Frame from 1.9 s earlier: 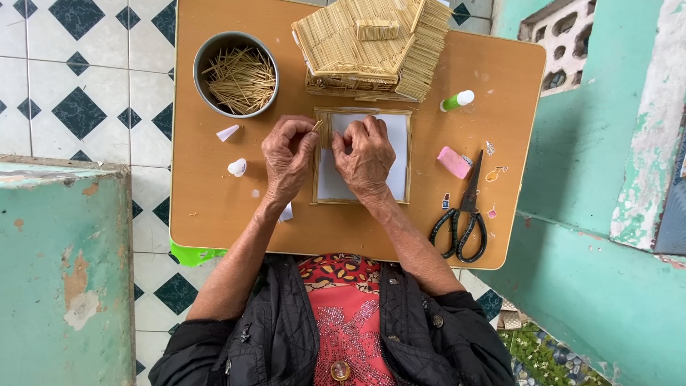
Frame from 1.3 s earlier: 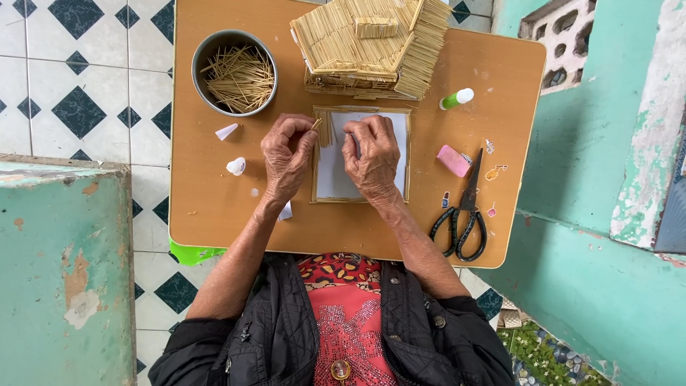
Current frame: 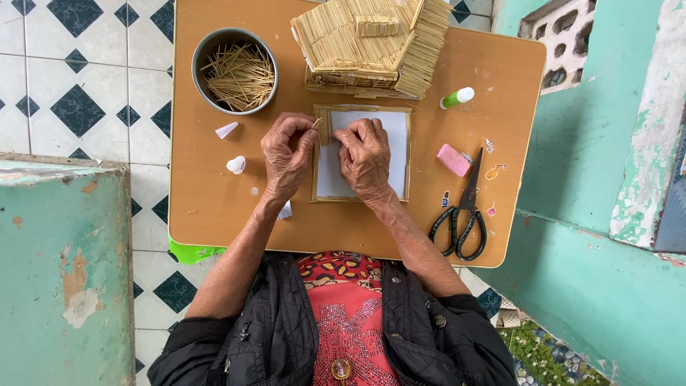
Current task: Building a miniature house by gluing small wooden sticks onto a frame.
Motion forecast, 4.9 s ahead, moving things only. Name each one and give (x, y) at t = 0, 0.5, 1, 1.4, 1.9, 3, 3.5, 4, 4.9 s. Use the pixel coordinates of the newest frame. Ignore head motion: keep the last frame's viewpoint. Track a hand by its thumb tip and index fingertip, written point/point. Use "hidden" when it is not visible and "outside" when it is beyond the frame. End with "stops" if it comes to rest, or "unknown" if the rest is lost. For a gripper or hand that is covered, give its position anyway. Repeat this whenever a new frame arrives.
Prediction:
thin wooden stick: (316, 123) (317, 123) (316, 123) (316, 123) (318, 123) hidden (353, 133) (347, 134) (345, 133)
thin wooden stick: (317, 124) (318, 124) (317, 124) (318, 124) (319, 124) hidden (354, 134) (348, 135) (346, 134)
left hand: (314, 126)/(314, 129) (315, 127)/(315, 129) (314, 127)/(314, 129) (314, 128)/(314, 130) (316, 128)/(315, 130) (345, 142)/(343, 143) (345, 144)/(346, 143) (343, 145)/(344, 145) (338, 148)/(337, 148)
right hand: (348, 134)/(337, 139) (343, 129)/(336, 131) (334, 124)/(331, 126) (341, 120)/(334, 122) (340, 122)/(332, 121) (340, 135)/(344, 122) (348, 133)/(350, 125) (343, 138)/(341, 137) (340, 139)/(341, 149)

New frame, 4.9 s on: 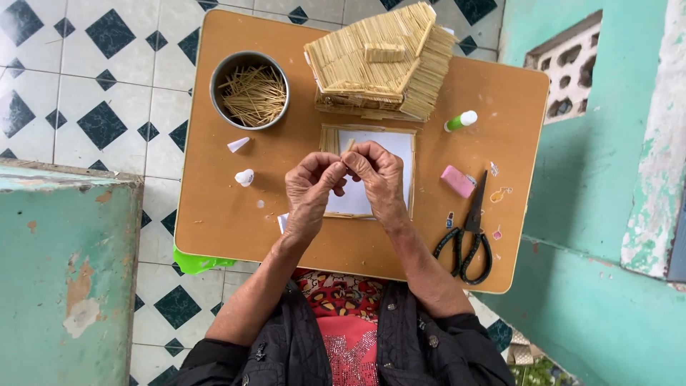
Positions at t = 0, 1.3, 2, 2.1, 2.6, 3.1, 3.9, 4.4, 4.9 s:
thin wooden stick: (349, 146) (337, 146) (361, 140) (343, 128) (327, 144) (328, 143) (325, 144) (355, 147) (357, 152)
thin wooden stick: (350, 147) (343, 162) (351, 166) (352, 157) (343, 146) (341, 144) (340, 144) hidden hidden
left hand: (342, 160)/(341, 160) (333, 150)/(333, 152) (350, 139)/(349, 142) (331, 131)/(331, 134) (318, 149)/(317, 153) (320, 150)/(319, 153) (318, 150)/(315, 153) (343, 152)/(341, 144) (343, 158)/(343, 154)
right hand: (344, 152)/(345, 161) (346, 170)/(344, 175) (352, 173)/(356, 185) (355, 168)/(358, 181) (347, 155)/(355, 169) (347, 150)/(354, 166) (349, 149)/(354, 166) (359, 142)/(360, 140) (364, 144)/(364, 146)

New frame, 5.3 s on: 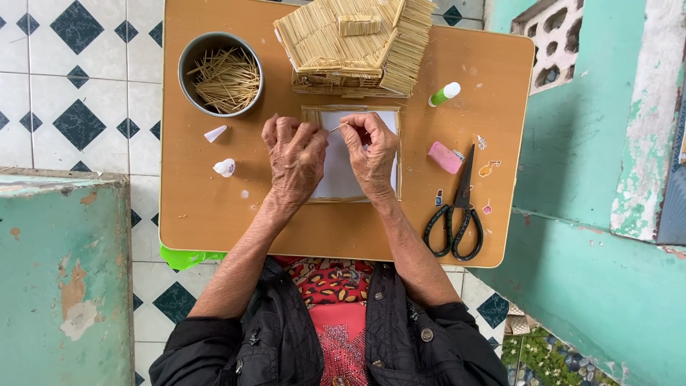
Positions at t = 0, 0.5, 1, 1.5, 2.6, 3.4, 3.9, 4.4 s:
thin wooden stick: (336, 129) (335, 121) (336, 119) (327, 122) (322, 125) (323, 124) (322, 123) hidden
right hand: (343, 120)/(343, 122) (341, 114)/(341, 114) (343, 113)/(344, 113) (331, 120)/(327, 119) (325, 132)/(322, 131) (327, 132)/(326, 133) (333, 126)/(326, 130) (332, 123)/(324, 127)

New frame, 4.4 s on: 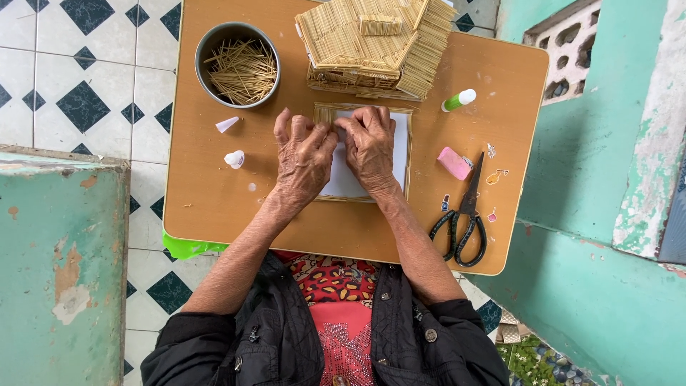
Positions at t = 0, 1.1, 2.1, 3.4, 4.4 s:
left hand: (328, 140)/(332, 141) (326, 145)/(331, 140) (322, 147)/(330, 141) (321, 149)/(332, 134) (314, 160)/(325, 145)
right hand: (347, 122)/(338, 125) (352, 123)/(339, 123) (347, 124)/(336, 126) (339, 122)/(330, 127) (330, 129)/(327, 130)

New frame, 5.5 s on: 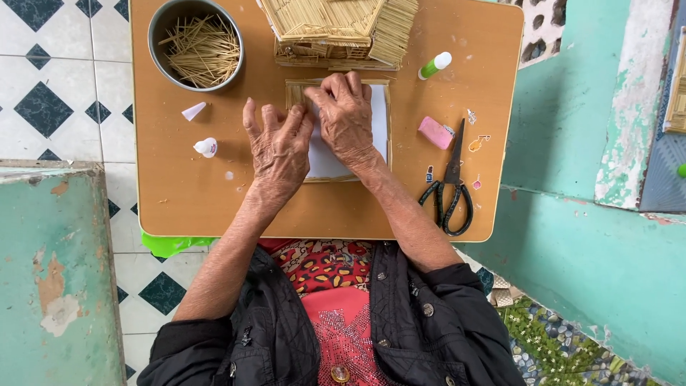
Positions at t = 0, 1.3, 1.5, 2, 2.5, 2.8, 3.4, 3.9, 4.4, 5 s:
left hand: (298, 130)/(307, 114) (298, 135)/(303, 122) (298, 135)/(303, 121) (290, 138)/(292, 135) (289, 139)/(292, 137) (289, 138)/(291, 137) (284, 140)/(290, 138) (287, 145)/(293, 145) (285, 149)/(293, 146) (293, 154)/(293, 151)
right hand: (321, 97)/(310, 99) (328, 98)/(312, 101) (326, 107)/(313, 110) (324, 109)/(311, 114) (324, 115)/(313, 119) (319, 107)/(309, 111) (321, 102)/(305, 95) (323, 103)/(309, 99) (324, 105)/(306, 97) (316, 111)/(307, 119)

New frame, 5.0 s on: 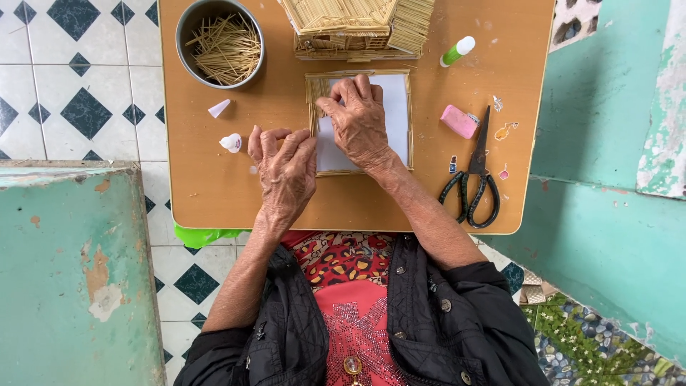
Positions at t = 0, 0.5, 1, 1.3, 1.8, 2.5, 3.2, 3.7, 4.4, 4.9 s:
left hand: (313, 146)/(313, 143) (314, 148)/(313, 145) (316, 148)/(317, 145) (316, 149)/(315, 146) (316, 149)/(316, 147) (318, 154)/(323, 144) (245, 59)/(226, 35) (244, 57)/(245, 31) (223, 69)/(248, 47) (229, 45)/(238, 48)
right hand: (335, 103)/(327, 111) (336, 100)/(329, 109) (343, 99)/(334, 109) (345, 103)/(334, 109) (348, 110)/(336, 114) (344, 106)/(328, 100) (383, 129)/(367, 126) (352, 133)/(337, 134) (345, 137)/(331, 137) (294, 82)/(280, 75)

